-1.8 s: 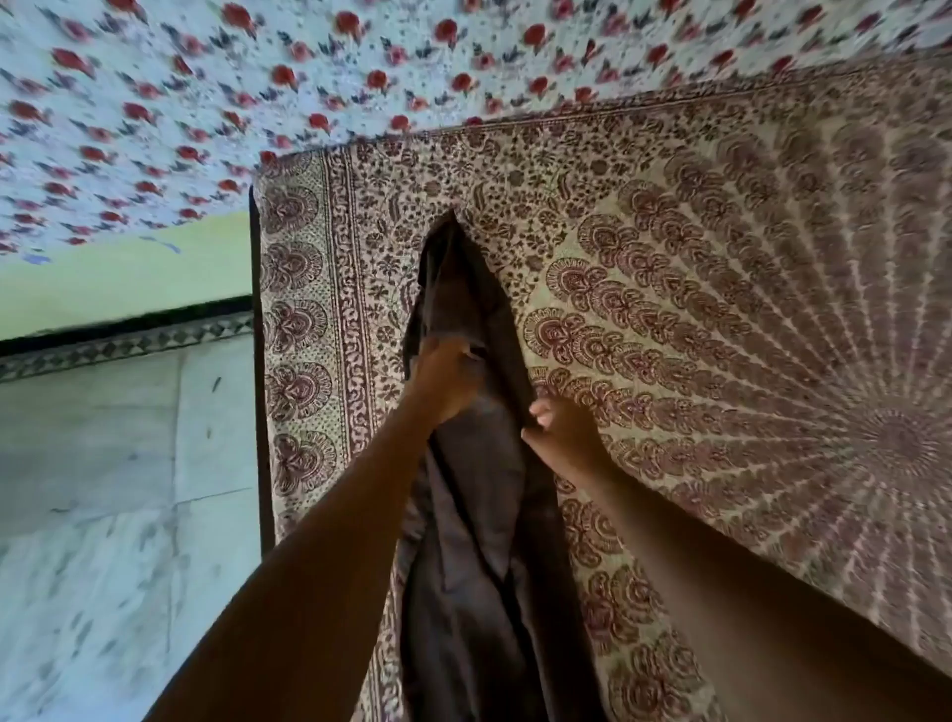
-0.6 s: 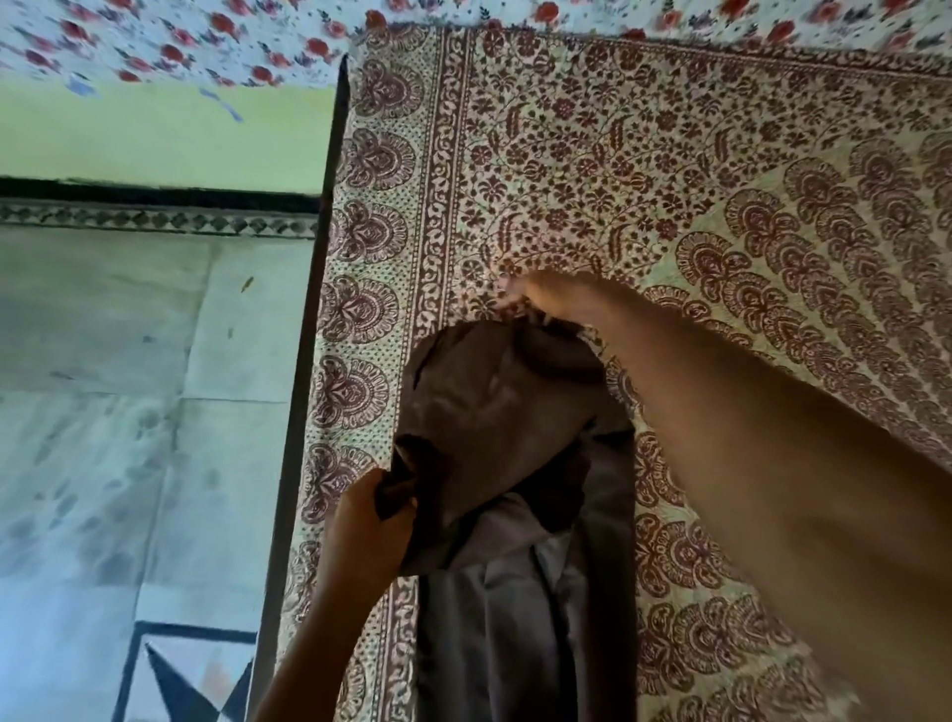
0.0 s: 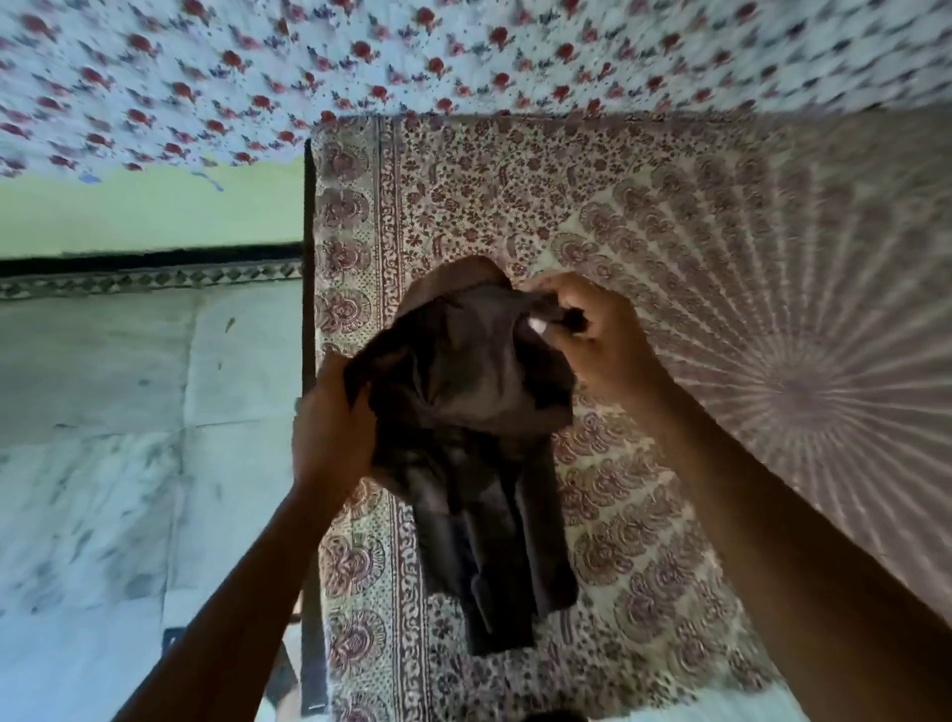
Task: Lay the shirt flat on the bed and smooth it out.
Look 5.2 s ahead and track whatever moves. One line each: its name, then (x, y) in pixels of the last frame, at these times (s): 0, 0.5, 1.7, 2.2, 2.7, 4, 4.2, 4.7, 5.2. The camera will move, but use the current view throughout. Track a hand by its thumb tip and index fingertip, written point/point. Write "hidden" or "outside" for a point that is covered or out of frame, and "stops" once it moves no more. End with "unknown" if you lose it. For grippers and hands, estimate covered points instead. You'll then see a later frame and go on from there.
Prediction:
dark brown long-sleeved shirt: (476, 424) (713, 589) outside outside (756, 375) (694, 371) (704, 385) (726, 391) (717, 393)
left hand: (355, 394)/(358, 373) (474, 263)/(485, 247) outside (811, 383)/(813, 385) (631, 222)/(618, 217) (661, 494)/(629, 462) (642, 519)/(606, 497) (634, 544)/(625, 545) (695, 548)/(687, 532)
right hand: (535, 317)/(544, 311) outside outside outside (866, 215)/(853, 193) (730, 484)/(731, 447) (782, 489)/(794, 461) (815, 464)/(836, 451) (794, 468)/(803, 465)

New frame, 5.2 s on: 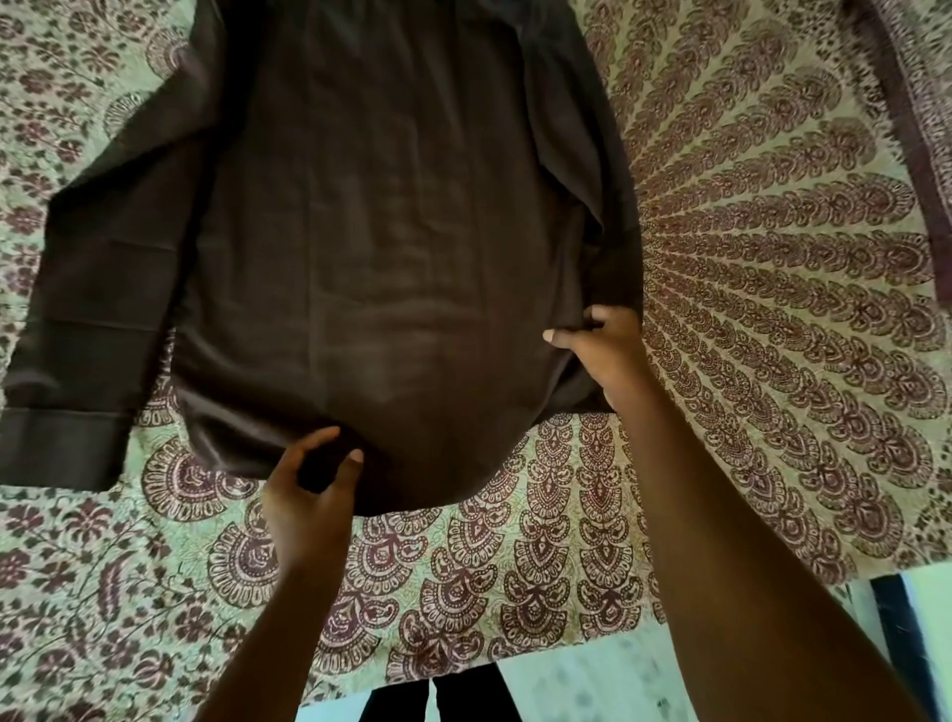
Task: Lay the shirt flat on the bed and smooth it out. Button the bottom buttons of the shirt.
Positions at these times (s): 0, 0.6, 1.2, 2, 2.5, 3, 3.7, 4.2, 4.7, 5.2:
dark brown long-sleeved shirt: (390, 193) (397, 198) (409, 197) (410, 213) (403, 217) (377, 209) (393, 219) (397, 222) (398, 224) (403, 230)
left hand: (356, 454)/(335, 428) (366, 478)/(321, 443) (398, 477)/(408, 463) (382, 503)/(388, 495) (248, 446)/(179, 440) (211, 494)/(178, 458) (397, 457)/(404, 443) (416, 487)/(410, 463) (419, 483)/(416, 479) (423, 473)/(426, 450)
right hand: (543, 334)/(557, 331) (542, 415)/(554, 395) (506, 459)/(515, 449) (547, 478)/(563, 487) (460, 452)/(472, 411) (451, 442)/(469, 410) (462, 454)/(459, 451) (479, 487)/(460, 456) (452, 498)/(454, 466) (479, 456)/(464, 437)

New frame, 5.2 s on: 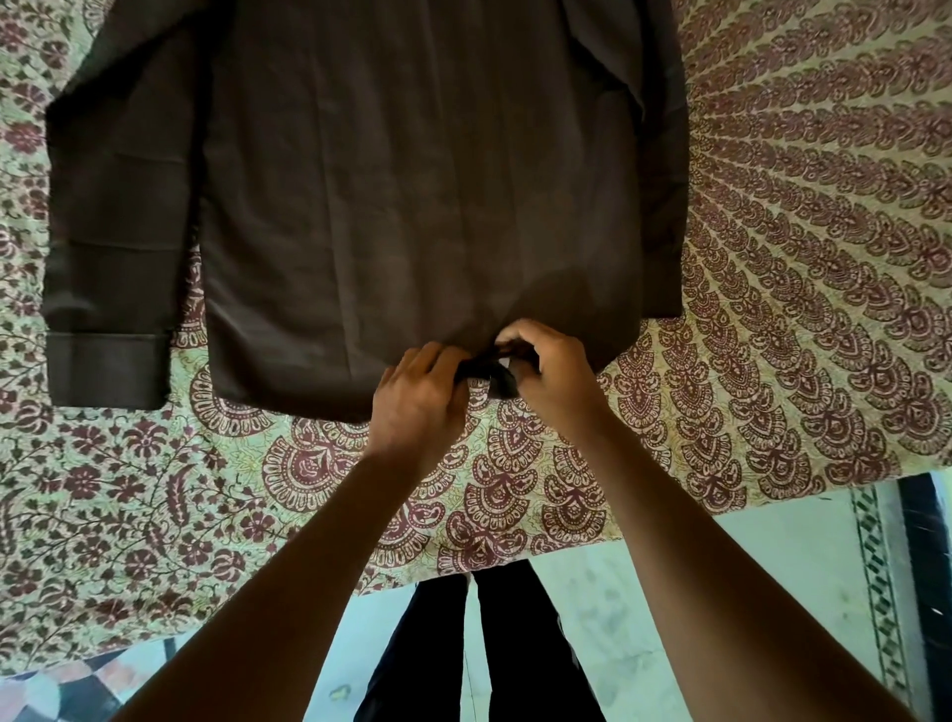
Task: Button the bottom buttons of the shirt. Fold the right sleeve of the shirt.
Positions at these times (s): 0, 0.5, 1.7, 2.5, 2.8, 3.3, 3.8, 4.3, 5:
dark brown long-sleeved shirt: (424, 119) (426, 107) (423, 122) (447, 89) (466, 66) (498, 42) (541, 5) outside outside
left hand: (460, 383)/(462, 361) (453, 347)/(459, 345) (463, 365)/(460, 331) (524, 374)/(546, 286) (592, 349)/(577, 262) (661, 236)/(641, 181) (727, 77)/(705, 30) outside outside
right hand: (516, 366)/(499, 348) (529, 355)/(528, 350) (538, 346)/(542, 315) (642, 285)/(657, 290) (798, 247)/(800, 253) outside outside outside outside

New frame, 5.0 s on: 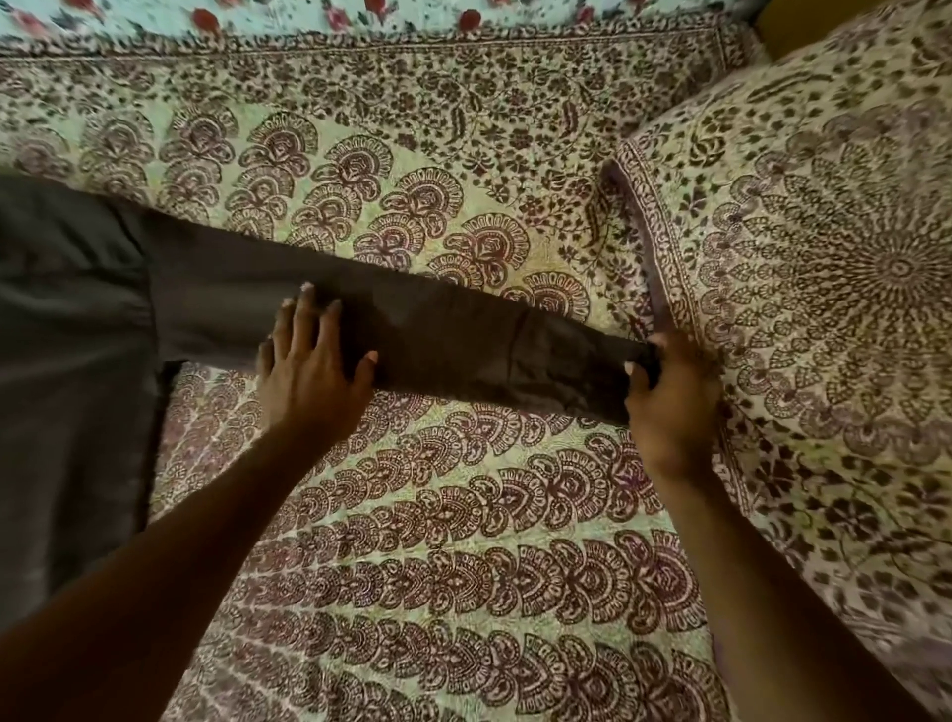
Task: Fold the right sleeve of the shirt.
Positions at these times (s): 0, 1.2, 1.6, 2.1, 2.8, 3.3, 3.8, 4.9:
dark brown long-sleeved shirt: (45, 462) (24, 438) (166, 421) outside outside outside outside outside
left hand: (371, 353)/(334, 307) (388, 323)/(352, 265) (488, 343)/(437, 275) (278, 383)/(245, 339) (141, 455)/(141, 436) (138, 461)/(139, 450) (112, 603)/(117, 588) outside
right hand: (635, 365)/(658, 315) (424, 342)/(441, 290) (542, 366)/(566, 312) (375, 370)/(394, 319) (219, 364)/(246, 328) (174, 383)/(183, 355) (131, 495)/(165, 454) outside

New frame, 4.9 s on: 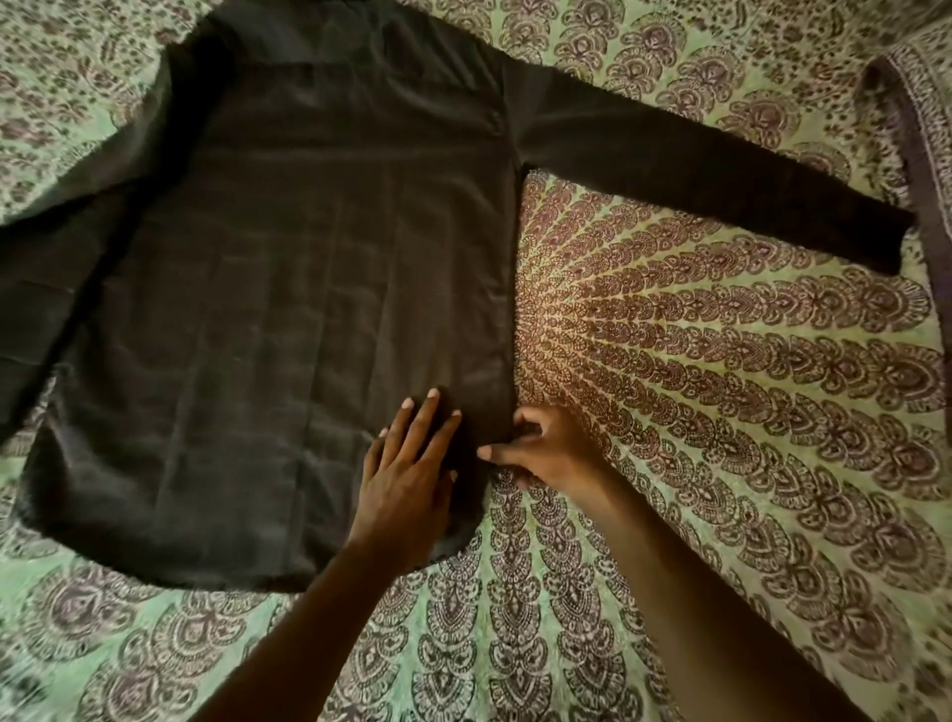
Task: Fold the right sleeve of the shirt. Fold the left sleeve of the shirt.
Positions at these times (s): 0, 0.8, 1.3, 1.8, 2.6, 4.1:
dark brown long-sleeved shirt: (305, 298) (302, 303) (307, 276) (303, 291) (275, 315) (208, 305)
left hand: (450, 466)/(452, 407) (477, 408)/(473, 344) (420, 420)/(410, 382) (438, 503)/(413, 431) (341, 513)/(323, 452) outside
right hand: (481, 455)/(495, 436) (541, 387)/(546, 384) (439, 299)/(470, 253) (460, 484)/(493, 415) (438, 510)/(474, 454) (65, 497)/(79, 422)

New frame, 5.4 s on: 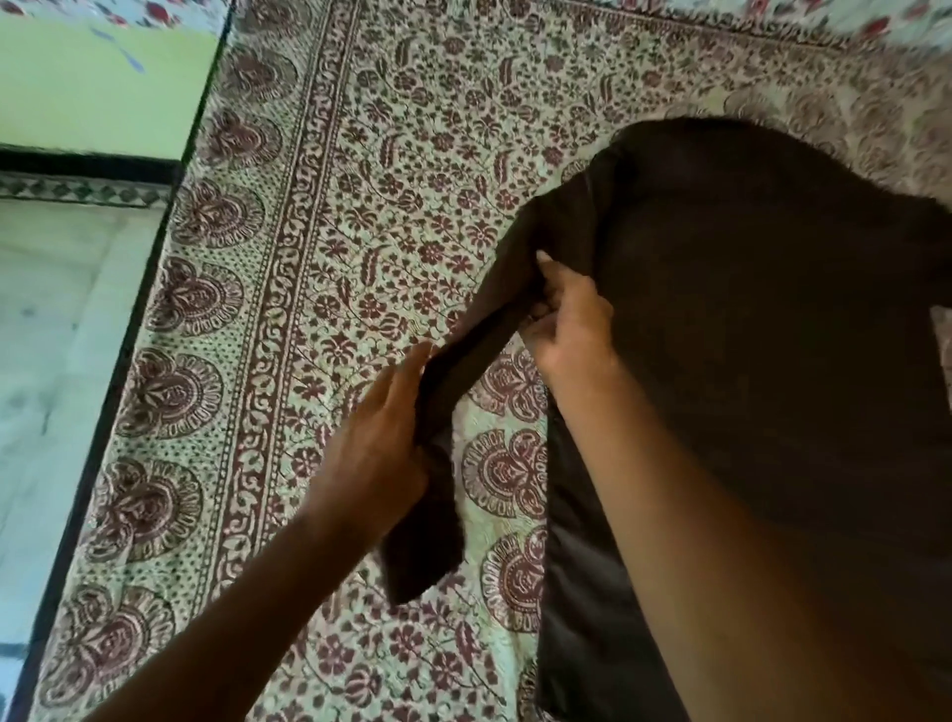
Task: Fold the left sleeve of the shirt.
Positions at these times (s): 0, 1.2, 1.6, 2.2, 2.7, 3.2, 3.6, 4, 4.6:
dark brown long-sleeved shirt: (773, 424) (655, 376) (607, 342) (632, 347) (740, 375) (762, 413) (773, 417) (781, 436) (792, 472)
left hand: (428, 446)/(427, 339) (181, 203)/(171, 203) (162, 198)/(140, 206) (277, 259)/(269, 231) (507, 242)/(504, 210) (577, 291)/(579, 247) (588, 493)/(606, 427) (550, 639)/(579, 597) outside/(579, 710)
right hand: (526, 265)/(529, 265) (448, 269)/(432, 274) (377, 252)/(375, 258) (392, 254)/(436, 221) (545, 281)/(575, 255) (541, 412)/(559, 369) (584, 584)/(612, 526) (621, 649)/(662, 584) (621, 553)/(657, 499)

